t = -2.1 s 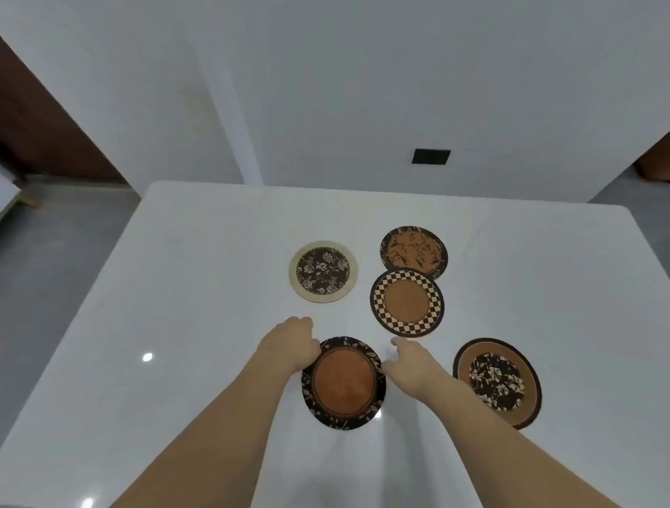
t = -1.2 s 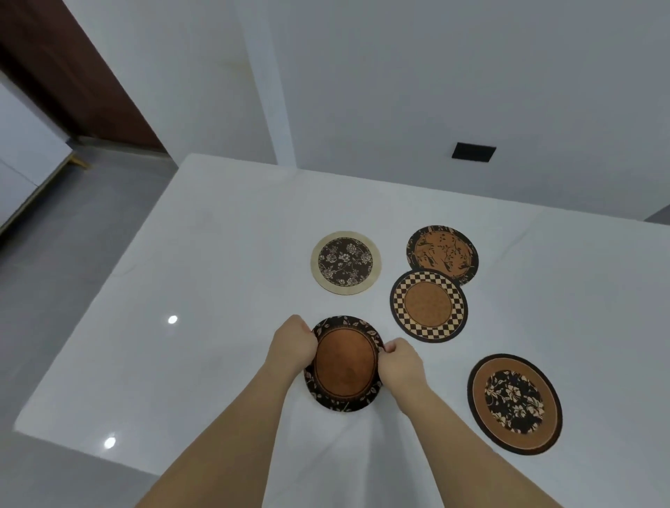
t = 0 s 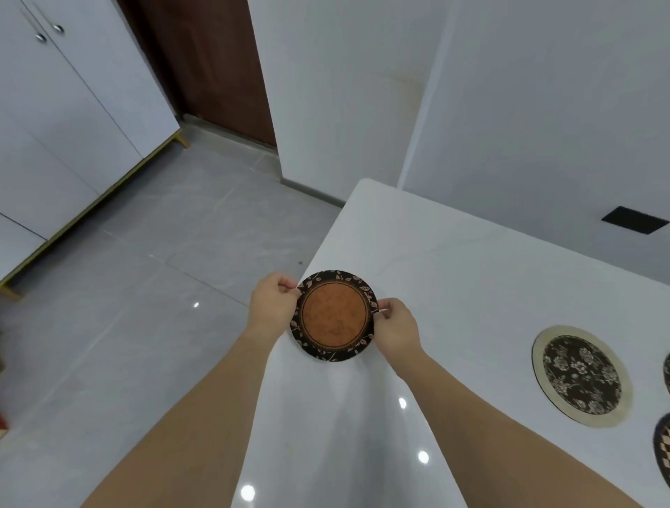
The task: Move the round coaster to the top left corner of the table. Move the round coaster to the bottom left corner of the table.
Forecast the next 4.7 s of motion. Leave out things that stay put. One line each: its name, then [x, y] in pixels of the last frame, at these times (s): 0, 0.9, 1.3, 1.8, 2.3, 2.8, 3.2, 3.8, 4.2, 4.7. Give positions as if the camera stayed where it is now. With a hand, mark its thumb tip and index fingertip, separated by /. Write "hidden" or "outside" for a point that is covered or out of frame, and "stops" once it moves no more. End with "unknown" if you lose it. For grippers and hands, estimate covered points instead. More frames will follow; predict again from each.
dark floral coaster with cream rim: [581, 375] [581, 375] [581, 375] [581, 375] [581, 375] [581, 375] [581, 375] [578, 374] [582, 381] outside
left hand: [296, 291]/[296, 288] [304, 287]/[304, 281] [300, 289]/[303, 279] [294, 286]/[296, 274] [293, 286]/[298, 276] [380, 288]/[379, 271] [535, 345]/[523, 325] [545, 357]/[539, 347] [538, 356]/[540, 359] outside
right hand: [383, 318]/[372, 310] [375, 305]/[374, 295] [375, 310]/[376, 296] [375, 306]/[374, 293] [375, 306]/[376, 293] [500, 352]/[511, 335] [616, 390]/[634, 377] [619, 391]/[633, 379] [634, 395]/[629, 385] [559, 500]/[552, 497]

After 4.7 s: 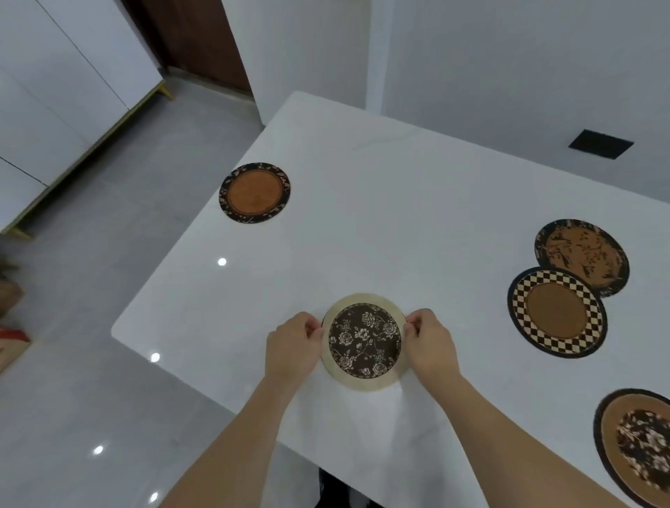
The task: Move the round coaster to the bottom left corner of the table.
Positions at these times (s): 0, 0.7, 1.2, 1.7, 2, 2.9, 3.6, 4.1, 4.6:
dark floral coaster with cream rim: [364, 340] [331, 397] [327, 405] stops
left hand: [319, 329]/[321, 332] [285, 387]/[284, 388] [280, 395]/[281, 394] [323, 293]/[322, 263] [446, 261]/[449, 214] outside unknown
right hand: [411, 324]/[406, 322] [383, 381]/[377, 379] [383, 392]/[375, 390] [440, 346]/[449, 311] [591, 366]/[606, 313] unknown

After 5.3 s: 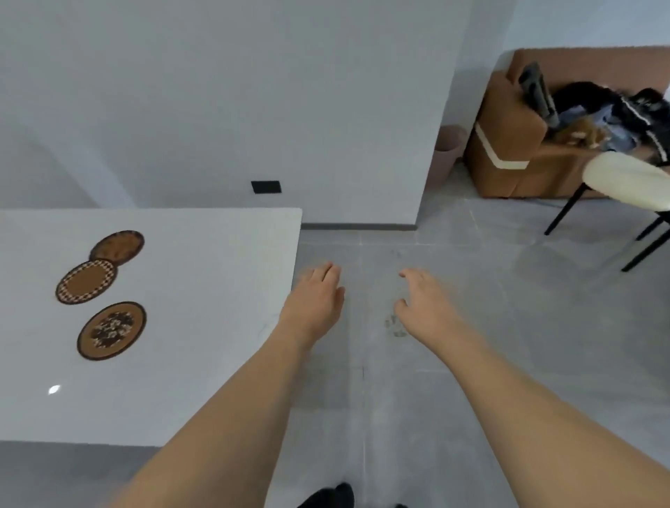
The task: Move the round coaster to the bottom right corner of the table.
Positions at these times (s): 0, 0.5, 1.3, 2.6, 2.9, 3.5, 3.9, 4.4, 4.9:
black floral coaster with brown ring: [112, 330] [112, 330] [112, 330] [118, 328] [116, 338] [115, 396] stops
left hand: [340, 285]/[335, 267] [314, 234]/[310, 223] [175, 243]/[161, 238] [94, 352]/[85, 350] [85, 361]/[80, 358] [89, 433]/[81, 434] [90, 438]/[81, 439] [89, 438]/[81, 441] [82, 425]/[67, 430]
right hand: [400, 298]/[402, 271] [361, 244]/[360, 225] [227, 223]/[214, 212] [124, 302]/[120, 301] [125, 310]/[120, 311] [122, 360]/[114, 362] [123, 363]/[118, 365] [127, 364]/[122, 365] [129, 357]/[118, 352]

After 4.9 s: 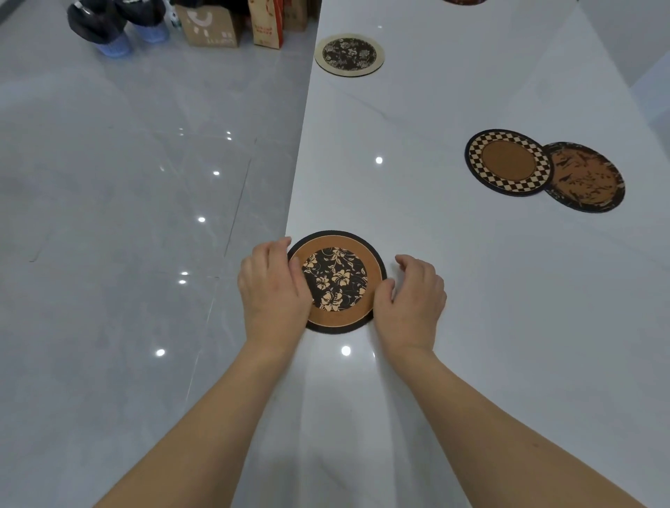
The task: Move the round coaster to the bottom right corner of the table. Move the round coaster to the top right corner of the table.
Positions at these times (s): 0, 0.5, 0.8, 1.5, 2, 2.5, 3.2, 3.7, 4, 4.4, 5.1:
brown coaster with bird and branch pattern: [581, 177] [581, 177] [581, 177] [581, 177] [581, 177] [581, 177] [581, 177] [581, 177] [581, 177] [578, 175] [590, 66]
left hand: [291, 261]/[288, 243] [488, 275]/[490, 251] outside unknown
right hand: [392, 279]/[398, 258] [609, 302]/[608, 269] outside unknown

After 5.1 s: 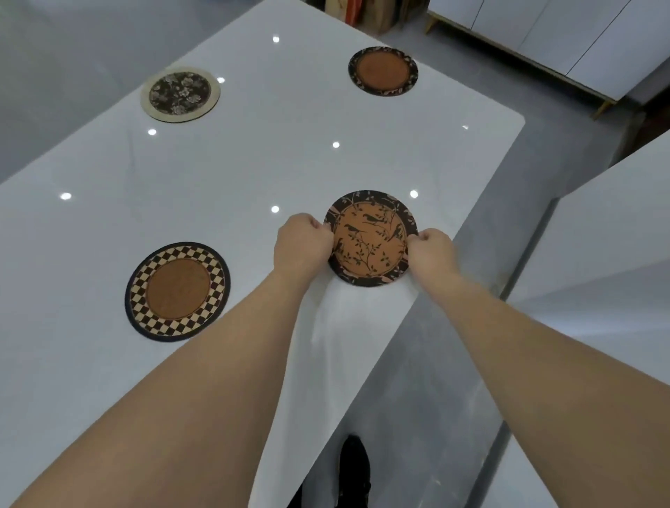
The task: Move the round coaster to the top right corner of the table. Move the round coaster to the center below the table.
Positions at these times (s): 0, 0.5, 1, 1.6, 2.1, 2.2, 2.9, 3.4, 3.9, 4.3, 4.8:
brown coaster with bird and branch pattern: [370, 238] [413, 198] [408, 198] [409, 200] [414, 205] [415, 205] [418, 207] [421, 208] [411, 205] stops
left hand: [324, 225]/[321, 239] [361, 180]/[362, 185] [373, 184]/[361, 196] [370, 186]/[362, 194] [374, 187]/[369, 198] [374, 187]/[369, 197] [377, 188]/[373, 199] [382, 188]/[374, 199] [305, 213]/[302, 198] [141, 289]/[126, 280] [130, 290]/[129, 284]
right hand: [416, 236]/[411, 246] [459, 189]/[452, 199] [454, 187]/[448, 195] [454, 192]/[454, 197] [458, 198]/[454, 201] [462, 198]/[454, 201] [481, 201]/[470, 193] [476, 198]/[483, 187] [384, 223]/[396, 191] [221, 268]/[233, 249] [221, 270]/[220, 260]

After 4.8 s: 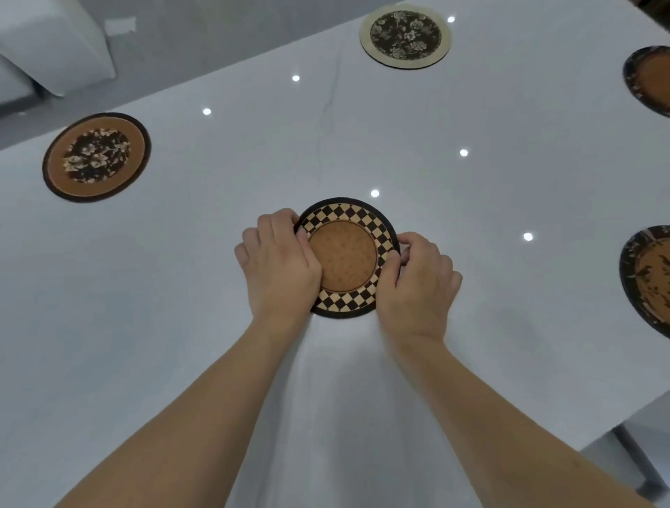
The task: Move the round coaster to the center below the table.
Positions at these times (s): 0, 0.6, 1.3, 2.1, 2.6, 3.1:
brown coaster with checkered rim: [341, 257] [208, 311] [141, 319] [181, 482] outside outside
left hand: [294, 235]/[293, 227] [129, 293]/[135, 284] [66, 309]/[78, 298] [107, 460]/[108, 462] outside outside
right hand: [397, 257]/[397, 244] [259, 279]/[258, 268] [178, 282]/[181, 279] [225, 428]/[231, 424] [239, 491]/[238, 494] outside

